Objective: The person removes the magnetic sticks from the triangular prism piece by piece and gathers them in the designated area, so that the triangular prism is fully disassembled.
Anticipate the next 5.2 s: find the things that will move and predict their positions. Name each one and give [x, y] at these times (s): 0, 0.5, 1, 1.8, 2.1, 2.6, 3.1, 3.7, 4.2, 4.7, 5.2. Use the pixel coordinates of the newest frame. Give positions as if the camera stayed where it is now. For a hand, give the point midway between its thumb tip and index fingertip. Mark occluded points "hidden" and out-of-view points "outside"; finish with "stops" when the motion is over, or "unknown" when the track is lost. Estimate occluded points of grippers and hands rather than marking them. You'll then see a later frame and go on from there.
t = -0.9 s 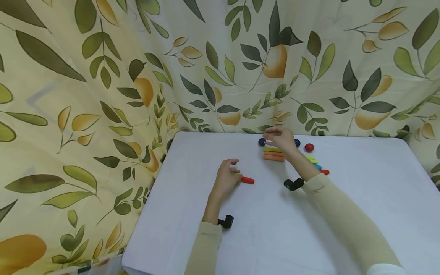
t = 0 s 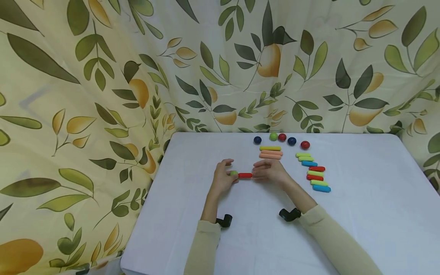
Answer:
short red magnetic stick: [245, 176] [249, 176] [258, 173] [282, 176] [289, 179] [305, 185] [317, 190] [322, 192] [325, 195] stops
green magnetic ball: [234, 174] [238, 175] [237, 175] [237, 174] [237, 175] [237, 174] [237, 174] [238, 175] [238, 173] [240, 164] [245, 145]
left hand: [243, 168] [247, 169] [245, 170] [245, 170] [245, 169] [245, 169] [245, 169] [246, 170] [246, 169] [248, 159] [253, 142]
right hand: [262, 167] [259, 169] [268, 164] [293, 167] [302, 170] [318, 176] [330, 181] [335, 183] stops

